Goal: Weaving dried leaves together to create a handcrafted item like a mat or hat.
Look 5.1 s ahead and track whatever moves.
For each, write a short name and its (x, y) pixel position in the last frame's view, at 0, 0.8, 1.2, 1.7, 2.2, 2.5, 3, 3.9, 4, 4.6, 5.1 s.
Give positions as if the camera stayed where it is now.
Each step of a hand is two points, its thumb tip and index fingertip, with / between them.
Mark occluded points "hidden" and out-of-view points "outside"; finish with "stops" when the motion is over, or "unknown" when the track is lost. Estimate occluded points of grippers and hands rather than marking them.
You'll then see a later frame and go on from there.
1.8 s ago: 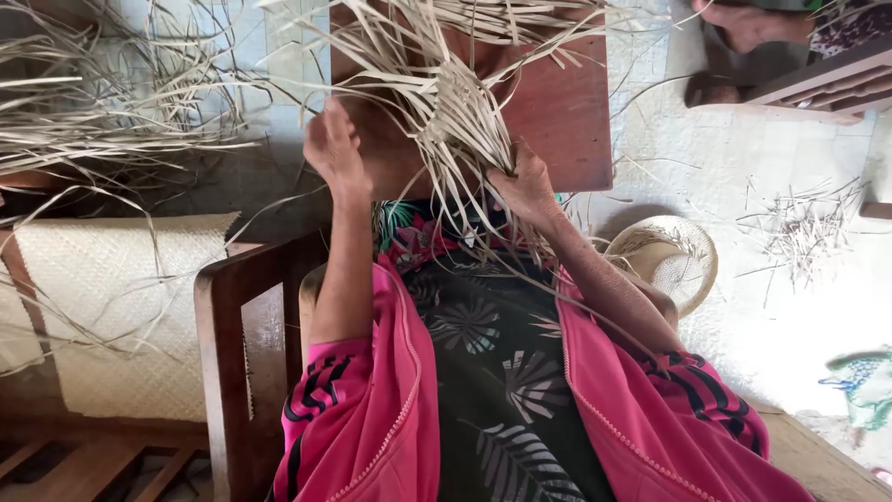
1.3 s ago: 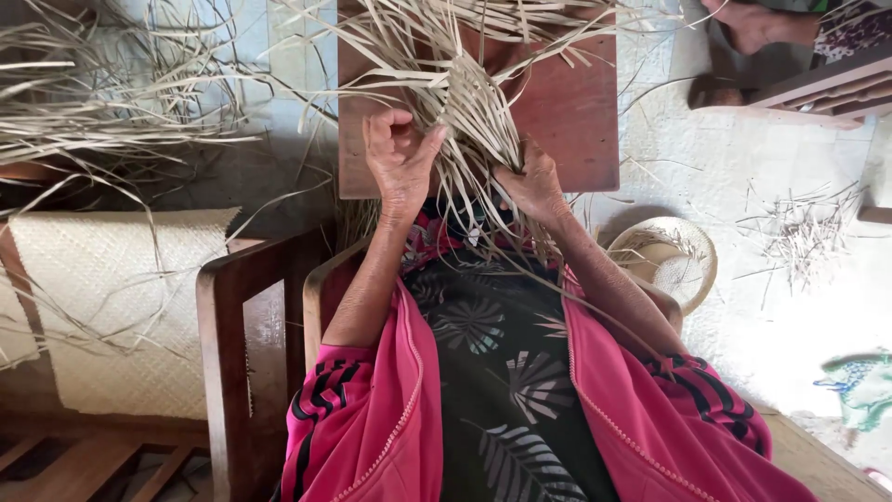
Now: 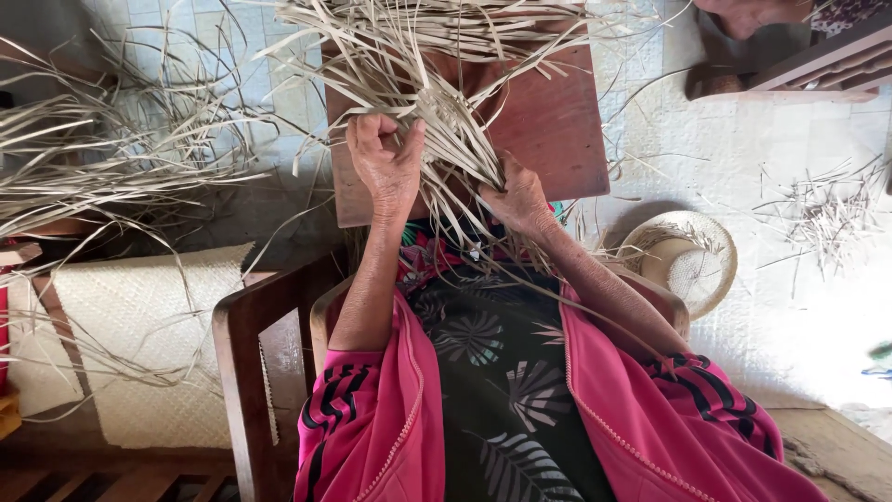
partly woven leaf piece with loose ends: (440, 112) (429, 115) (424, 134) (427, 133) (425, 136) (421, 140) (419, 138) (425, 135) (427, 137) (427, 134) (415, 123)
left hand: (421, 123)/(390, 135) (401, 120)/(383, 100) (380, 132)/(371, 125) (382, 116)/(371, 123) (387, 122)/(368, 127) (382, 131)/(364, 133) (377, 130)/(371, 125) (438, 120)/(387, 121) (437, 124)/(390, 121) (399, 111)/(382, 134) (361, 182)/(364, 187)
right hand: (480, 182)/(484, 156) (478, 200)/(491, 174) (480, 206)/(473, 172) (479, 201)/(474, 170) (479, 202)/(475, 170) (477, 203)/(473, 170) (478, 204)/(472, 169) (478, 204)/(474, 170) (478, 204)/(474, 170) (479, 206)/(476, 169) (472, 197)/(485, 198)

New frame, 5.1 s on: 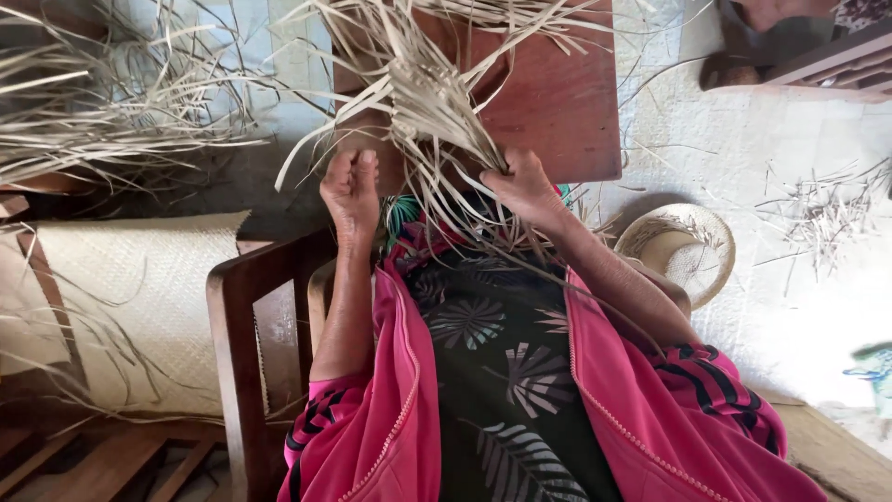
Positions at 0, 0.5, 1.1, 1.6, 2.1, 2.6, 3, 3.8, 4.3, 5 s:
partly woven leaf piece with loose ends: (425, 95) (425, 97) (423, 97) (453, 67) (480, 83) (386, 195) (389, 198) (455, 105) (454, 108) (445, 107)
left hand: (366, 154)/(369, 159) (442, 192)/(404, 171) (489, 237)/(456, 202) (488, 226)/(470, 184) (406, 167)/(467, 152) (301, 127)/(341, 70) (246, 102)/(313, 1) (379, 161)/(378, 166) (366, 143)/(392, 164) (414, 140)/(405, 138)
right hand: (480, 176)/(493, 178) (466, 170)/(463, 162) (411, 168)/(449, 129) (487, 149)/(489, 142) (517, 168)/(521, 176) (466, 259)/(478, 261) (461, 230)/(458, 203) (459, 194)/(463, 205) (455, 195)/(462, 203) (452, 209)/(450, 210)

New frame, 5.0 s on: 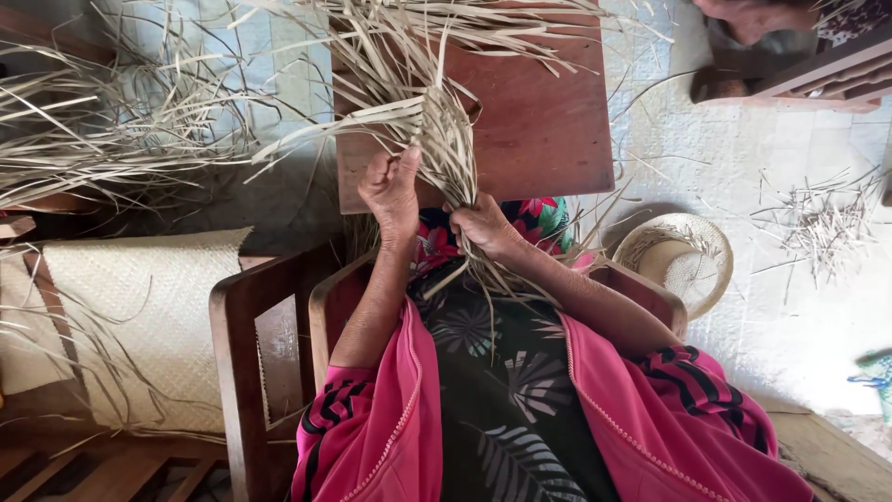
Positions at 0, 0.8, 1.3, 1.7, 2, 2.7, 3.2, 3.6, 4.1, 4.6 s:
partly woven leaf piece with loose ends: (442, 123) (425, 121) (421, 170) (445, 137) (442, 130) (439, 129) (440, 138) (438, 150) (440, 146) (447, 132)
left hand: (413, 154)/(404, 153) (369, 159)/(396, 168) (322, 64)/(329, 36) (316, 56)/(304, 78) (324, 169)/(305, 186) (396, 141)/(371, 118) (417, 143)/(402, 137) (417, 147)/(403, 143) (402, 165)/(398, 145) (430, 116)/(420, 115)
right hand: (450, 221)/(449, 222) (475, 200)/(479, 174) (496, 173)/(468, 156) (523, 140)/(501, 121) (520, 135)/(498, 115) (522, 137)/(493, 115) (517, 125)/(480, 96) (451, 193)/(444, 129) (448, 184)/(434, 171) (442, 182)/(429, 165)

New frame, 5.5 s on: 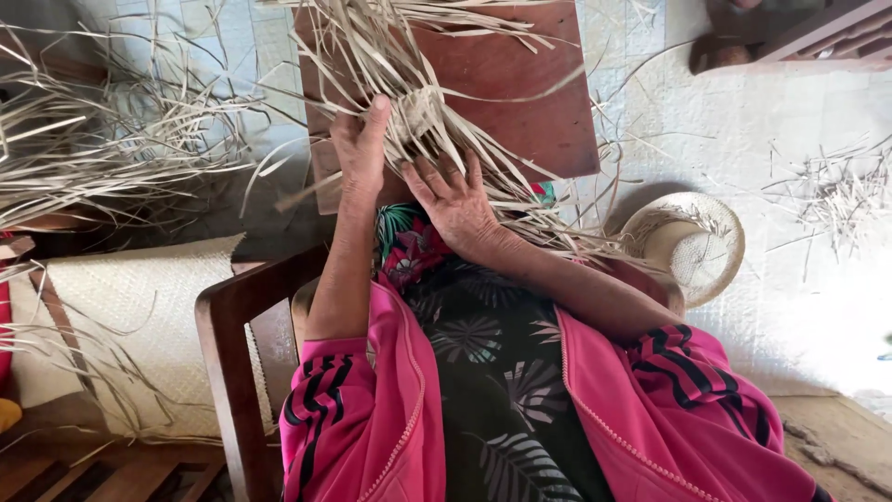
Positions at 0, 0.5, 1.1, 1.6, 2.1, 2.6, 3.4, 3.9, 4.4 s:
left hand: (382, 99)/(369, 81) (406, 137)/(347, 105) (407, 152)/(384, 111) (380, 113)/(372, 117) (394, 124)/(383, 114) (367, 162)/(352, 181) (467, 227)/(464, 191) (451, 305)/(476, 260) (463, 179)/(470, 152)
right hand: (427, 194)/(406, 164) (430, 191)/(420, 167) (431, 117)/(435, 93) (436, 128)/(443, 86) (400, 165)/(402, 134) (411, 165)/(405, 132) (431, 141)/(421, 113) outside (467, 76)/(477, 32)

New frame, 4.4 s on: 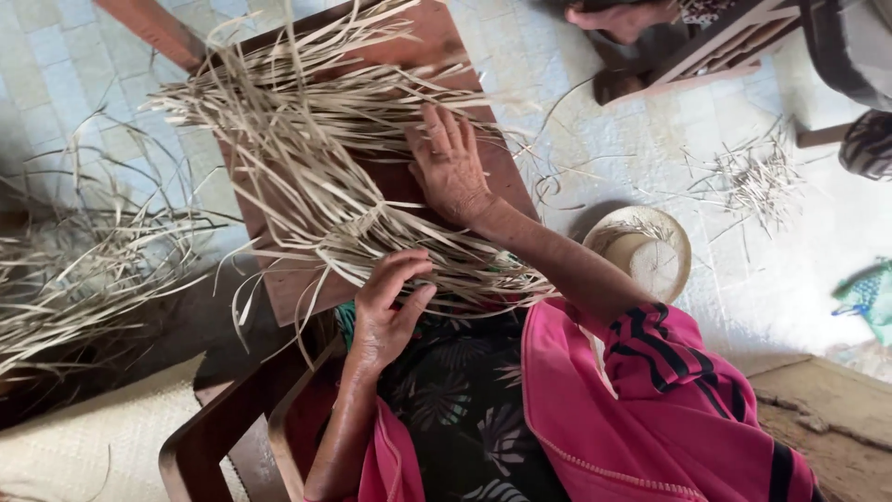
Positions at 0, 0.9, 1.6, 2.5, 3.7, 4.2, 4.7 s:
single dried leaf strip: hidden hidden hidden (453, 129) (382, 298) (315, 264) (247, 266)
left hand: (428, 283)/(429, 258) (427, 206)/(437, 185) (440, 227)/(447, 206) (426, 191)/(437, 142) (356, 286)/(359, 290) (186, 289)/(193, 282) (346, 268)/(338, 277)
right hand: (407, 169)/(408, 131) (480, 120)/(470, 114) (463, 99)/(461, 106) (422, 105)/(425, 104) (401, 293)/(397, 304) (452, 265)/(444, 271) (368, 264)/(356, 265)

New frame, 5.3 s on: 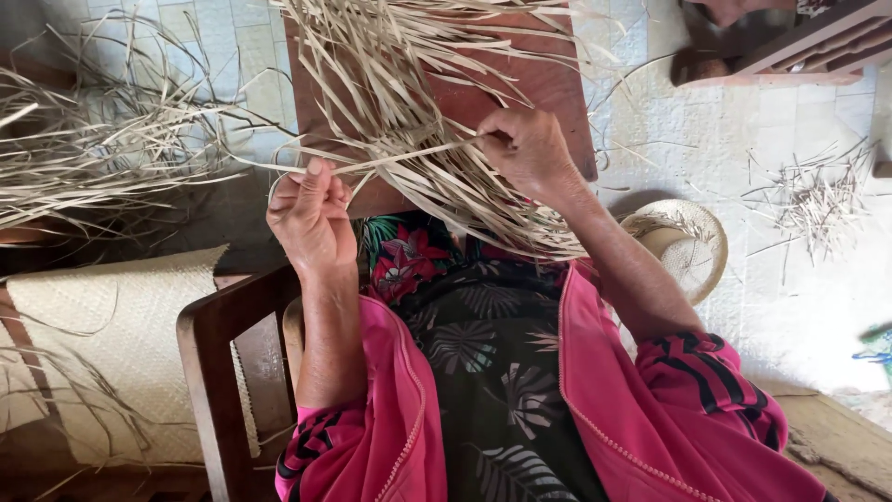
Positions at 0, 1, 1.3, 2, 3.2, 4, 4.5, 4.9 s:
partly woven leaf piece with loose ends: (407, 142) (407, 142) (407, 142) (407, 142) (417, 137) (403, 155) (421, 185) (437, 153)
single dried leaf strip: (390, 159) (426, 178) (393, 159) (384, 162) (340, 139) hidden hidden hidden
left hand: (313, 163)/(324, 176) (414, 161)/(407, 185) (337, 146)/(332, 169) (334, 150)/(336, 174) (380, 152)/(374, 134) (325, 177)/(372, 172) (326, 61)/outside (285, 39)/(182, 28)
right hand: (486, 139)/(477, 133) (434, 194)/(436, 185) (494, 174)/(486, 179) (534, 163)/(537, 164) (411, 215)/(439, 149) (446, 197)/(435, 152) (471, 210)/(430, 205) (503, 154)/(468, 165)

